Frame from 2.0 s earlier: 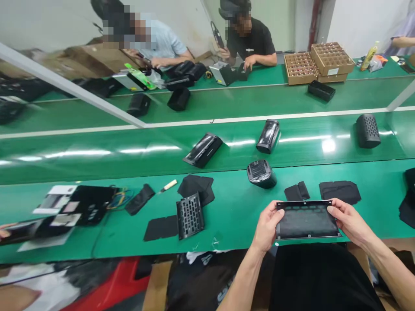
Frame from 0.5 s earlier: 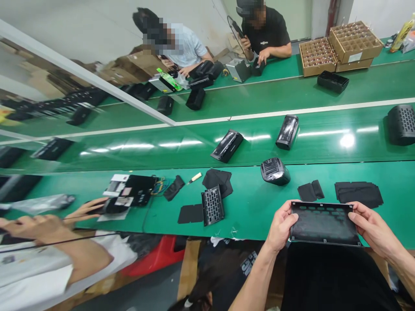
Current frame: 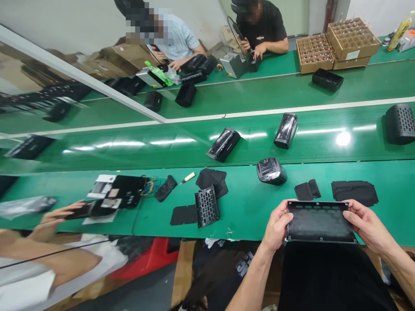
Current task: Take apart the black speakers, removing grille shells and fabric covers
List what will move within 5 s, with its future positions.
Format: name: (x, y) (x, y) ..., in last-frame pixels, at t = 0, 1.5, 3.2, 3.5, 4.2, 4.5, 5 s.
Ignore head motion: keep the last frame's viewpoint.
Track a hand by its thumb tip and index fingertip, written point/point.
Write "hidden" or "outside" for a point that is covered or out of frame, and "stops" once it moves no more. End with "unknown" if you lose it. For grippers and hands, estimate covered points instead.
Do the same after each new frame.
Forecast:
black perforated grille shell: (320, 222) hidden hidden (355, 223) (334, 222) (326, 221) (329, 201)
black speaker body: (285, 130) (285, 130) hidden hidden (368, 226) (354, 218) (342, 189)
right hand: (343, 211)/(340, 208) (316, 158)/(311, 159) unknown

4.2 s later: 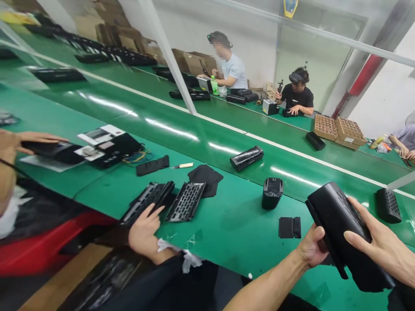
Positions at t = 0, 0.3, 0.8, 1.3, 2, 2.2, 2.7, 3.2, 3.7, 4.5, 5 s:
black perforated grille shell: (324, 238) (327, 235) (332, 226) (327, 216) (317, 238) (315, 262) (303, 289) (306, 275) (311, 267) hidden hidden
black speaker body: (350, 235) (337, 229) (329, 213) (330, 200) (340, 217) (350, 230) (349, 242) (342, 232) (339, 209) (347, 180) (347, 180)
left hand: (323, 231)/(342, 222) (320, 230)/(336, 214) (316, 212)/(332, 207) (319, 202)/(327, 194) (327, 236)/(338, 220) (320, 247)/(316, 211) (307, 237)/(301, 226) (306, 231)/(298, 227) (311, 224)/(301, 219) (259, 217)/(254, 225) (206, 225)/(204, 225)
right hand: (346, 231)/(348, 199) (340, 223)/(342, 195) (334, 217)/(340, 191) (335, 233)/(357, 211) (351, 238)/(362, 217) (356, 263)/(360, 237) (348, 271)/(344, 262) (340, 265)/(332, 266) (336, 247)/(329, 257) unknown

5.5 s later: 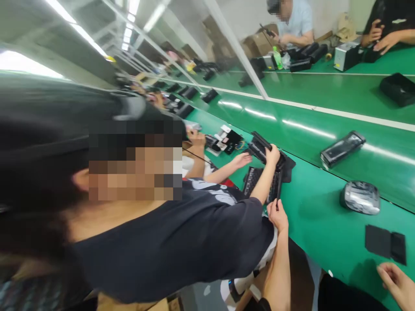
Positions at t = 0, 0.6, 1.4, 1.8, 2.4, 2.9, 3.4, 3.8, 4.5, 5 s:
black perforated grille shell: hidden (334, 230) (408, 219) (412, 217) (412, 217) (412, 217) (412, 217) (409, 212) outside outside
black perforated grille shell: hidden (334, 235) (337, 233) (328, 227) stops
black fabric sheet: (385, 243) (385, 243) (385, 243) (377, 229) (394, 247) outside outside outside outside outside
black fabric sheet: hidden hidden hidden hidden (387, 248) (400, 243) (402, 242) (404, 242) (404, 242) hidden
left hand: (275, 200)/(275, 198) (320, 250)/(322, 243) (312, 221)/(311, 224) (302, 212)/(303, 211) (370, 234)/(363, 225) (306, 203)/(307, 197) outside/(414, 244) (395, 209)/(395, 214) (412, 211)/(396, 209) outside
right hand: (370, 259)/(373, 268) (352, 236)/(357, 240) outside (382, 232)/(388, 241) (403, 248)/(400, 258) outside outside outside outside outside

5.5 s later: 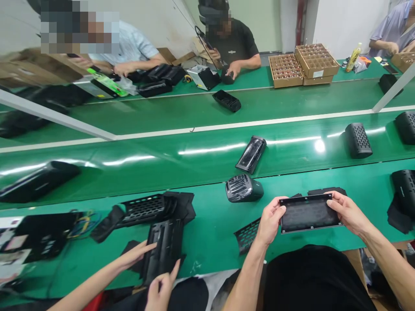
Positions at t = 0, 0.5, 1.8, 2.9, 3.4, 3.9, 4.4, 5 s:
black speaker body with white logo: (251, 155) (251, 155) (251, 155) (292, 157) (324, 159) (326, 215) (311, 219) (313, 196)
black perforated grille shell: (309, 213) (309, 212) (298, 201) (264, 186) (273, 215) (287, 219) (291, 224) (304, 205)
black fabric sheet: (309, 214) (309, 214) (298, 203) (266, 189) (275, 215) (288, 217) hidden hidden
left hand: (287, 206)/(288, 200) (285, 204)/(287, 200) (264, 192)/(295, 186) (243, 185)/(277, 180) (248, 196)/(279, 190) (260, 201)/(301, 186) (266, 198)/(315, 182) (281, 180)/(317, 170)
right hand: (326, 200)/(323, 199) (325, 198)/(322, 198) (328, 210)/(320, 202) unknown

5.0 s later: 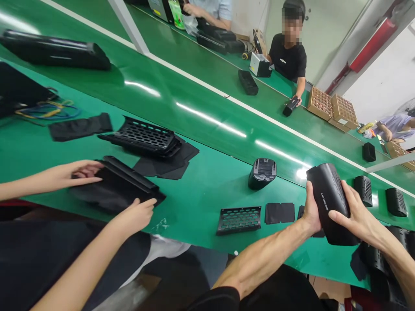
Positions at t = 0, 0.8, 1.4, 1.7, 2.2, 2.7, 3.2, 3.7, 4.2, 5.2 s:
black speaker body with white logo: (334, 204) (409, 228) (378, 219) (373, 229) (391, 226) (335, 230) (336, 210) (336, 172) stops
black perforated grille shell: (321, 209) (367, 233) (354, 235) (346, 239) (364, 241) (320, 241) (324, 220) (327, 180) (333, 178) (343, 175)
black fabric sheet: (279, 213) (279, 213) (279, 213) (279, 213) (279, 213) (279, 213) (279, 213) (279, 213) (279, 213) (289, 206)
left hand: (307, 182)/(337, 189) (336, 209)/(343, 168) (319, 211)/(322, 203) (330, 241)/(321, 197) (317, 229)/(308, 199) (295, 218)/(288, 214) (303, 215)/(291, 203) (313, 191)/(302, 179) (220, 227)/(214, 239) (286, 209)/(291, 224)
right hand: (332, 213)/(343, 183) (373, 246)/(386, 222) (328, 231)/(348, 201) (332, 251)/(334, 212) (351, 260)/(354, 231) (327, 236)/(320, 236) (327, 229)/(318, 231) (332, 194)/(324, 197) unknown

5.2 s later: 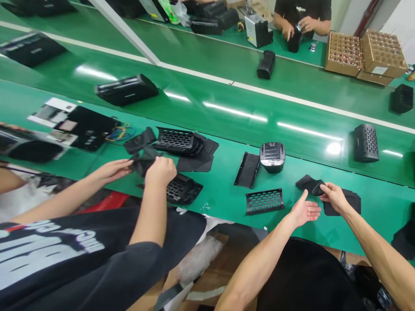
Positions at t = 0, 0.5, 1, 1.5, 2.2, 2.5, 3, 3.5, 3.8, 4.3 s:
black perforated grille shell: (265, 201) (265, 201) (265, 201) (265, 201) (267, 203) (266, 204) (289, 215) (318, 225) (327, 227) (328, 225)
black fabric sheet: (310, 185) (328, 185) (337, 197) (300, 213) (267, 203) (266, 204) (289, 216) (317, 225) (326, 229) (327, 226)
left hand: (306, 188)/(314, 202) (312, 183)/(310, 189) (325, 205)/(314, 192) (290, 198)/(292, 211) (257, 204)/(252, 214) (251, 204)/(246, 200) (274, 209)/(269, 206) (297, 209)/(291, 204) (305, 213)/(298, 205) (305, 209)/(298, 204)
right hand: (319, 184)/(320, 189) (353, 181)/(350, 186) (355, 193)/(353, 198) (317, 200)/(303, 207) (278, 196)/(282, 204) (276, 199)/(281, 192) (304, 205)/(304, 205) (335, 217)/(331, 215) (345, 223)/(340, 216) (346, 217)/(340, 212)

